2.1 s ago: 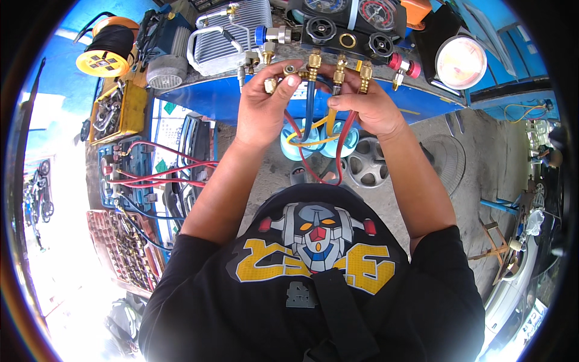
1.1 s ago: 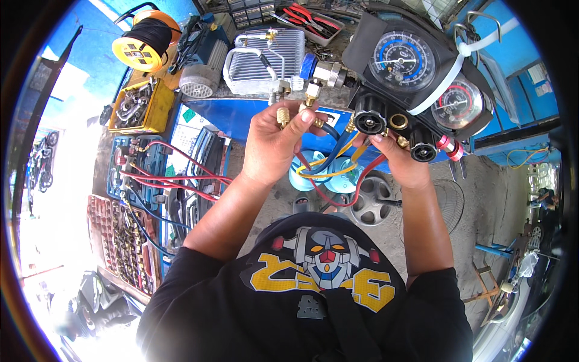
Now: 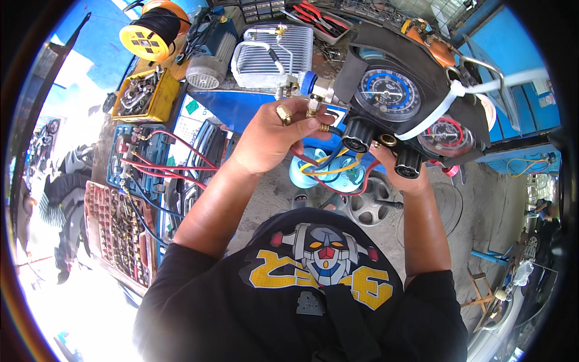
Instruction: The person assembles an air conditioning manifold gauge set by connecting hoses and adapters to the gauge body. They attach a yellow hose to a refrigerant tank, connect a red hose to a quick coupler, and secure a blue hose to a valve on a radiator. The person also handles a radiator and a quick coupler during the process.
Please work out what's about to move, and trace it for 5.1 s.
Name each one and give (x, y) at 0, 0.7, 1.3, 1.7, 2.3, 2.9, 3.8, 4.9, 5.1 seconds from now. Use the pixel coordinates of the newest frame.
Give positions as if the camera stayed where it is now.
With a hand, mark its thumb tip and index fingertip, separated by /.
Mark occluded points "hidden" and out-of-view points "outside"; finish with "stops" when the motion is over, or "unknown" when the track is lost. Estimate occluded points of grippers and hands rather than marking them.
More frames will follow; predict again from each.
black manifold gauge set: (405, 118) (396, 126) (402, 110) (394, 111) (398, 98) (398, 97) (396, 104) (410, 97) (407, 98)
red charging hose: (335, 190) (336, 182) (342, 191) (345, 191) (340, 191) (343, 187) (350, 187) (381, 183) (385, 186)
blue charging hose: (324, 161) (330, 162) (340, 164) (339, 165) (339, 167) (346, 164) (352, 164) (381, 162) (383, 164)
left hand: (318, 119)/(321, 112) (318, 130)/(319, 118) (324, 120)/(323, 121) (328, 127)/(319, 127) (329, 128)/(315, 126) (330, 134)/(324, 134) (339, 133)/(322, 135) (365, 135)/(354, 139) (351, 140)/(343, 129)
right hand: (370, 148)/(367, 136) (366, 154)/(367, 140) (375, 143)/(372, 138) (372, 146)/(370, 136) (378, 139)/(370, 125) (382, 140)/(375, 126) (384, 145)/(379, 130) (406, 138)/(397, 125) (407, 137)/(398, 125)

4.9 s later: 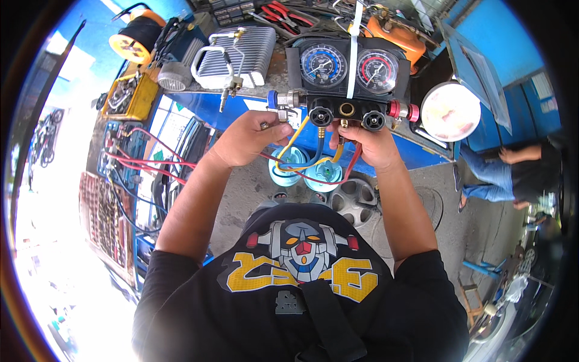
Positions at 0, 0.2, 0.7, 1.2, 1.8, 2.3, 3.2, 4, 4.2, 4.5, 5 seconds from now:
black manifold gauge set: (348, 85) (346, 87) (368, 86) (385, 92) (376, 91) (378, 90) (379, 94) (364, 90) (361, 88) (355, 88) (355, 90)
red charging hose: (313, 179) (320, 183) (276, 163) (280, 168) (294, 155) (295, 152) (295, 151) (285, 147) (281, 144) (272, 138) (273, 138)
blue charging hose: (315, 157) (319, 159) (330, 152) (344, 150) (339, 151) (341, 149) (344, 147) (332, 144) (325, 142) (312, 137) (302, 137)
left hand: (292, 129)/(288, 134) (281, 135)/(275, 124) (158, 159)/(156, 156) (207, 138)/(201, 130) (217, 118)/(227, 116) (217, 115)/(227, 113) (214, 114)/(229, 118) (218, 111)/(227, 120) (223, 111)/(231, 120) (224, 111)/(234, 122) (238, 112)/(247, 121)
right hand: (343, 130)/(334, 118) (346, 130)/(337, 117) (363, 127)/(355, 116) (378, 132)/(370, 122) (371, 130)/(362, 119) (372, 129)/(363, 120) (373, 128)/(364, 121) (360, 125)/(353, 116) (353, 124)/(348, 113) (342, 123)/(337, 111) (336, 127)/(335, 115)

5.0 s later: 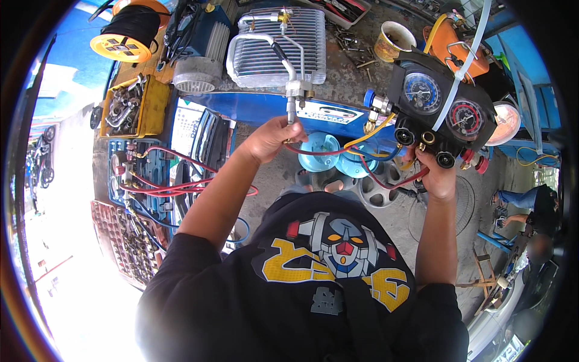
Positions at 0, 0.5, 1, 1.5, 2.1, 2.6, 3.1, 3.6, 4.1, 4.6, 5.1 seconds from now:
black manifold gauge set: (439, 116) (436, 112) (424, 100) (395, 84) (411, 92) (418, 92) (404, 81) (408, 81) (410, 73) (415, 77) (402, 66)
red charging hose: (342, 152) (340, 149) (334, 154) (314, 157) (333, 164) (339, 166) (333, 167) (330, 167) (327, 165) (331, 162) (345, 162)
left hand: (297, 121)/(305, 130) (286, 123)/(299, 134) (273, 124)/(276, 121) (398, 144)/(397, 143) (405, 136)/(406, 138) (409, 130)/(410, 131) (404, 129)/(402, 137) (408, 122)/(403, 136) (404, 125)/(394, 139) (401, 124)/(395, 132) (406, 111)/(410, 114)
right hand: (419, 152)/(416, 137) (416, 149)/(414, 133) (410, 139)/(405, 125) (396, 135)/(387, 127) (424, 131)/(441, 114) (449, 138)/(447, 130) (411, 130)/(432, 118) (428, 136)/(431, 108) (416, 129)/(427, 104) (407, 122)/(422, 101) (446, 120)/(450, 108)

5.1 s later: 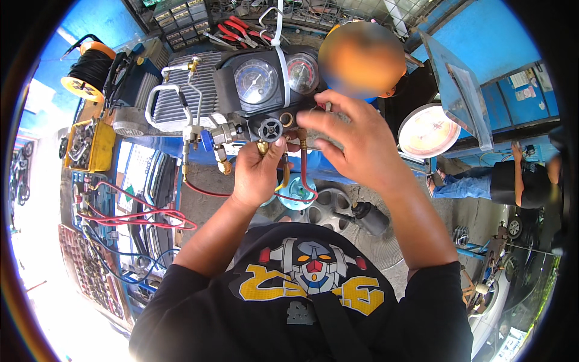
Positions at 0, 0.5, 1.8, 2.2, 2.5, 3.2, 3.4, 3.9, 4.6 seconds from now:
black manifold gauge set: (277, 92) (274, 100) (238, 100) (237, 99) (237, 99) (317, 140) (334, 160) (313, 174) (289, 172)
red charging hose: (220, 195) (217, 192) (291, 197) (288, 192) (290, 196) (212, 188) (213, 184) (205, 187) (213, 187)
blue charging hose: hidden hidden (252, 196) (248, 193) (249, 195) hidden hidden hidden (236, 214)
left hand: (281, 137)/(294, 139) (278, 145)/(290, 149) (240, 151)/(262, 141) (238, 148)/(260, 140) (237, 149)/(259, 140) (293, 191)/(302, 184) (300, 200)/(306, 188) (279, 211)/(284, 199) (167, 106)/(168, 91)
right hand: (322, 136)/(318, 123) (308, 149)/(303, 133) (361, 25)/(361, 19) (359, 25)/(359, 21) (360, 24)/(360, 20) (301, 189)/(293, 172) (316, 188)/(312, 175) (292, 201)/(293, 188) (267, 199)/(267, 191)

